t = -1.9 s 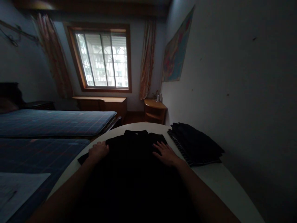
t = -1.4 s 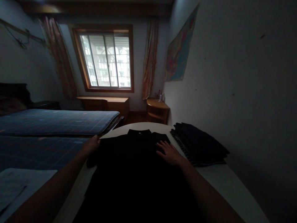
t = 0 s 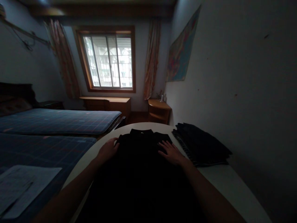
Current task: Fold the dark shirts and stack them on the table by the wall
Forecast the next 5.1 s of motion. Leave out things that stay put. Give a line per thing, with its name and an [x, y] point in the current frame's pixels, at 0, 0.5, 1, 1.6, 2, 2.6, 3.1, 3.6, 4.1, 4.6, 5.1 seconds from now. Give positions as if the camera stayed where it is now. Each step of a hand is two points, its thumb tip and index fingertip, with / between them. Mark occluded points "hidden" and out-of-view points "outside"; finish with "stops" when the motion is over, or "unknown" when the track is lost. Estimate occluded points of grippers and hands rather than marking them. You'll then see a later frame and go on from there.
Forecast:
black collared shirt: [139, 177] [140, 174] [142, 173] [141, 168] [142, 161] [142, 162] [143, 167] [141, 165] [141, 164] [141, 162] [140, 160]
left hand: [118, 143]/[119, 140] [113, 145]/[114, 143] [115, 143]/[114, 144] [122, 137]/[123, 138] [125, 134]/[126, 134] [144, 145]/[141, 138] [146, 154]/[146, 145] [164, 151]/[164, 142] [164, 141]/[163, 140] [173, 136]/[169, 135] [167, 134]/[165, 133]
right hand: [158, 151]/[159, 143] [159, 152]/[158, 146] [173, 149]/[171, 146] [158, 145]/[160, 140] [158, 138]/[159, 134] [161, 138]/[161, 137] [165, 148]/[166, 143] [173, 146]/[173, 143] [173, 147]/[169, 143] [173, 148]/[168, 147] [174, 150]/[174, 143]

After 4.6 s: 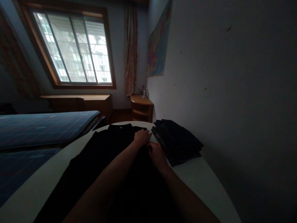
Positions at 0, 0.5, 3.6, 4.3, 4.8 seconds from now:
black collared shirt: [115, 170] [114, 168] [101, 188] [99, 192] [99, 192]
left hand: [151, 134]/[148, 133] [146, 133]/[144, 132] [121, 159]/[125, 153] outside outside
right hand: [151, 148]/[145, 148] [152, 150]/[152, 142] outside [140, 177]/[135, 175] [144, 174]/[140, 172]

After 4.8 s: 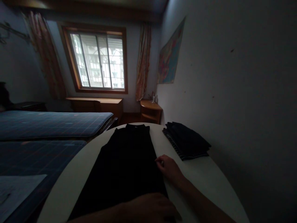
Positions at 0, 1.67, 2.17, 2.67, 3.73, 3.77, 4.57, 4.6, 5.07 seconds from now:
black collared shirt: [126, 170] [128, 159] [128, 164] [128, 165] [129, 167] [129, 167] [128, 165] [128, 165] [131, 161]
right hand: [159, 163]/[155, 162] [145, 135]/[141, 135] [143, 139]/[141, 139] [143, 147]/[141, 142] unknown

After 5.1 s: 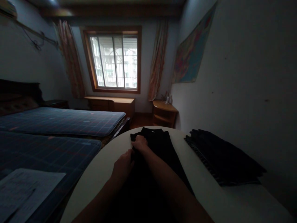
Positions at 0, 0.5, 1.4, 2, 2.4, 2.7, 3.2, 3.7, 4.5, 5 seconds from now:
black collared shirt: [149, 173] [151, 173] [154, 174] [153, 174] [154, 169] [155, 170] [156, 175] [155, 176] [163, 193] [167, 215]
left hand: [132, 162]/[133, 155] [132, 159]/[135, 156] [142, 170]/[145, 163] [145, 173]/[148, 169] [144, 175]/[148, 170] [145, 175]/[149, 171] [145, 181]/[144, 181] [152, 195]/[149, 183] outside outside

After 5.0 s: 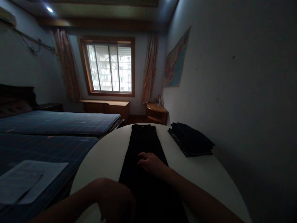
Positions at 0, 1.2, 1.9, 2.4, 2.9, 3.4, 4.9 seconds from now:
left hand: outside [135, 213]/[146, 213] [141, 216]/[148, 216] [146, 218]/[151, 218] [144, 202]/[151, 198] outside/[147, 217] outside
right hand: [141, 166]/[137, 165] [143, 154]/[144, 150] [142, 142]/[143, 138] [147, 151]/[145, 145] [152, 184]/[148, 166] outside/[152, 202] outside/[162, 222]

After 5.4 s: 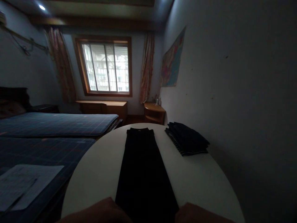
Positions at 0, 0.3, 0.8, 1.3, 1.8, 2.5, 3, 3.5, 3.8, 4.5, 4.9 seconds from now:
black collared shirt: [144, 173] [145, 175] [143, 153] [142, 147] [142, 150] [142, 153] [149, 173] stops

